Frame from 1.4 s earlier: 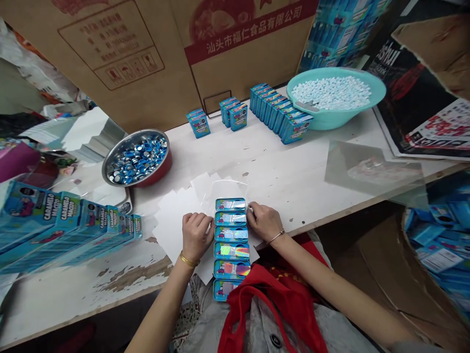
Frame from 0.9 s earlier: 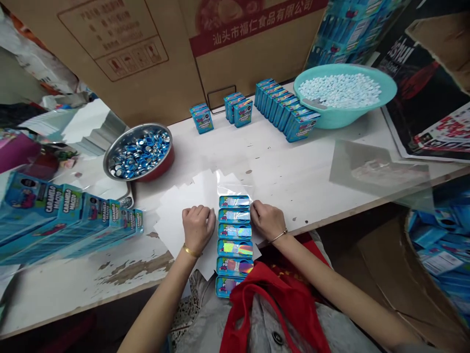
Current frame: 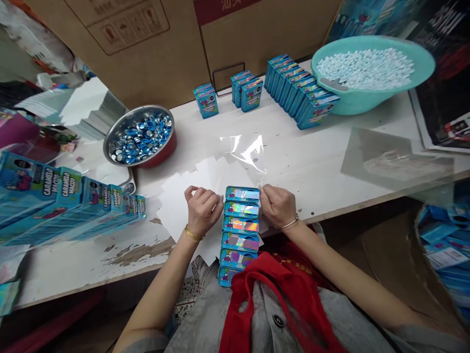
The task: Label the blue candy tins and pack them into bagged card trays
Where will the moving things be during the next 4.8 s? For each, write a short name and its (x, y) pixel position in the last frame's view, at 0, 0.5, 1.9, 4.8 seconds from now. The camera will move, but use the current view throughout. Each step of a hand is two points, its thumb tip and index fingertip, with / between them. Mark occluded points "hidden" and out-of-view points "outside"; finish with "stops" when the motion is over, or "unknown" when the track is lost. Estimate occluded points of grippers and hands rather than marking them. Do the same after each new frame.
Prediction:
card tray filled with blue candy tins: (239, 235) (240, 234) (223, 250) outside
clear plastic bag: (242, 167) (243, 168) (225, 253) outside
left hand: (221, 199)/(218, 208) (220, 203)/(219, 209) (254, 311)/(248, 317) outside
right hand: (262, 193)/(264, 205) (257, 203)/(261, 210) (268, 263)/(278, 270) (127, 218)/(130, 196)

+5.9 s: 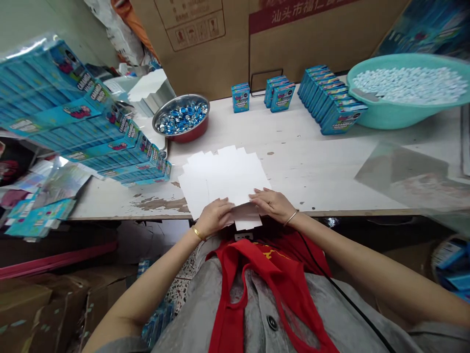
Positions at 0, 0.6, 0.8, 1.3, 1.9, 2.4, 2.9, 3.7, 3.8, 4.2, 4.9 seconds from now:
white and blue folding card tray: (241, 186) (254, 183) (253, 178) (263, 178) (276, 169) (280, 154) (277, 156) (273, 154) (273, 151) (279, 152) (280, 174)
left hand: (234, 215)/(236, 206) (235, 217)/(247, 207) (231, 201)/(239, 202) (258, 188)/(254, 197) (268, 186)/(266, 193) (276, 182)/(279, 178) (270, 190)/(254, 170) (273, 183)/(276, 178) (273, 184)/(275, 180) (269, 187)/(270, 190) (278, 154)/(282, 150)
right hand: (254, 203)/(247, 203) (280, 202)/(274, 204) (279, 198)/(271, 204) (286, 197)/(275, 195) (280, 217)/(283, 187) (288, 193)/(292, 175) (284, 196)/(275, 181) (277, 189)/(272, 185) (278, 188)/(274, 181) (276, 186)/(307, 163) (301, 180)/(289, 167)

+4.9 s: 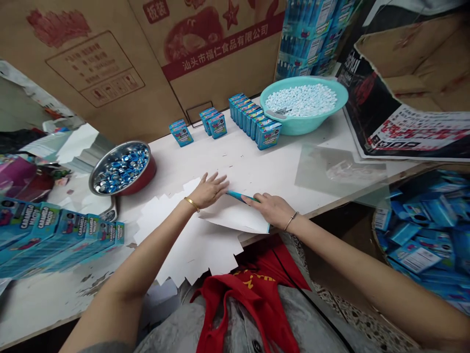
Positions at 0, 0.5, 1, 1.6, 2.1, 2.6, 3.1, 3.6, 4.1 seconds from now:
white and blue folding card tray: (235, 211) (236, 213) (238, 212) (241, 203) (242, 205) (241, 207) (239, 205) (249, 217) (251, 207)
left hand: (227, 191)/(231, 184) (229, 197)/(229, 195) (231, 194)/(233, 196) (231, 208)/(232, 207) (231, 218)/(234, 217) (234, 215)/(236, 214) (246, 216)/(245, 215) (226, 231)/(236, 230) (248, 232)/(246, 230)
right hand: (257, 208)/(243, 198) (253, 204)/(251, 200) (254, 198)/(251, 199) (247, 201)/(244, 187) (257, 216)/(255, 217) (251, 218)/(257, 220) (258, 216)/(252, 203) (253, 247)/(258, 237) (268, 233)/(259, 231)

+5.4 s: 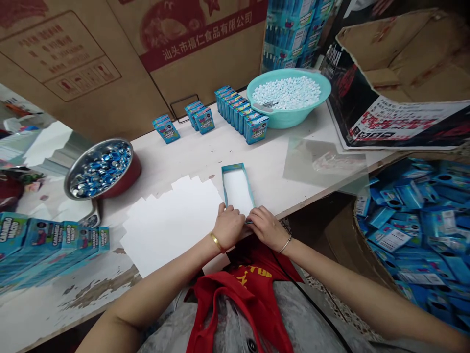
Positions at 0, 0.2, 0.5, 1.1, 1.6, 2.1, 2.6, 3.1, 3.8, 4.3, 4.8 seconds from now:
white and blue folding card tray: (238, 192) (236, 189) (234, 196) (249, 187) (249, 188) stops
pair of blue candy tins: (253, 127) (253, 127) (253, 127) (244, 120) (248, 120) (229, 135) (227, 134) (221, 129) (224, 129) (223, 129) (231, 130)
single blue candy tin: (257, 131) (257, 131) (257, 131) (257, 131) (257, 131) (257, 131) (257, 118) (229, 132) (240, 127) (236, 136) (234, 138)
left hand: (249, 223)/(240, 225) (242, 225)/(238, 227) (239, 225)/(235, 222) (255, 126)/(245, 104) (252, 132)/(248, 103) (232, 138)/(230, 116) (231, 135)/(221, 119) (227, 123)/(214, 116) (227, 127)/(219, 116) (226, 127)/(224, 113) (232, 144)/(227, 113)
right hand: (247, 222)/(247, 224) (247, 221)/(243, 214) (247, 204)/(246, 181) (265, 192)/(260, 174) (266, 187)/(260, 171) (265, 187)/(260, 172) (255, 125)/(264, 121) (226, 139)/(232, 139) (238, 134)/(242, 122) (245, 136)/(238, 124) (244, 141)/(248, 120)

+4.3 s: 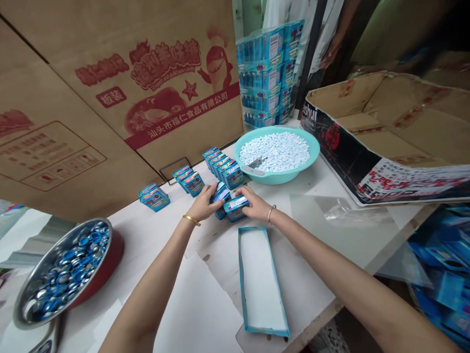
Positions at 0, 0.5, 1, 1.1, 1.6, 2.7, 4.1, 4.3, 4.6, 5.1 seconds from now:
white and blue folding card tray: (263, 281) (263, 281) (262, 286) (259, 290) (258, 281) stops
pair of blue candy tins: (220, 198) (229, 199) (252, 237) (253, 240) (252, 231) stops
single blue candy tin: (236, 207) (234, 209) (250, 256) (254, 261) (255, 254) stops
bunch of three blue candy tins: (228, 171) (228, 171) (228, 171) (228, 171) (231, 170) (205, 283) (261, 323) (267, 327) (259, 296) (263, 304)
clear plastic bag: hidden hidden hidden hidden hidden hidden hidden hidden (354, 240) (340, 226)
left hand: (223, 200)/(220, 183) (233, 218)/(223, 184) (249, 272)/(243, 213) (253, 276)/(254, 221) (242, 180)/(227, 156) (203, 328)/(180, 235) (264, 324)/(269, 295) (260, 322)/(269, 290) (253, 308)/(272, 273) outside
right hand: (247, 208)/(236, 195) (246, 216)/(247, 190) (278, 282)/(284, 250) (279, 283)/(282, 251) (271, 277)/(274, 251) (276, 272)/(270, 248) unknown

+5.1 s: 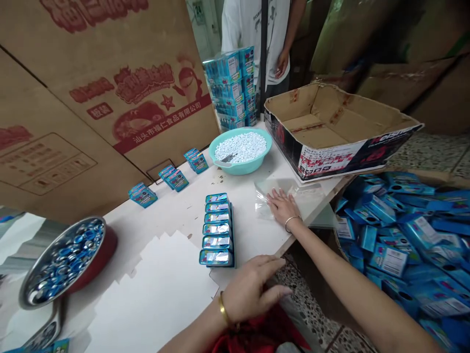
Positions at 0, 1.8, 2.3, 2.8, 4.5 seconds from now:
pair of blue candy tins: (217, 203) (217, 203) (217, 203) (217, 203) (227, 205)
single blue candy tin: (217, 218) (217, 218) (217, 218) (217, 218) (229, 222)
bunch of three blue candy tins: (217, 244) (217, 244) (217, 244) (217, 244) (229, 251)
clear plastic bag: (283, 199) hidden hidden (246, 251) (264, 233)

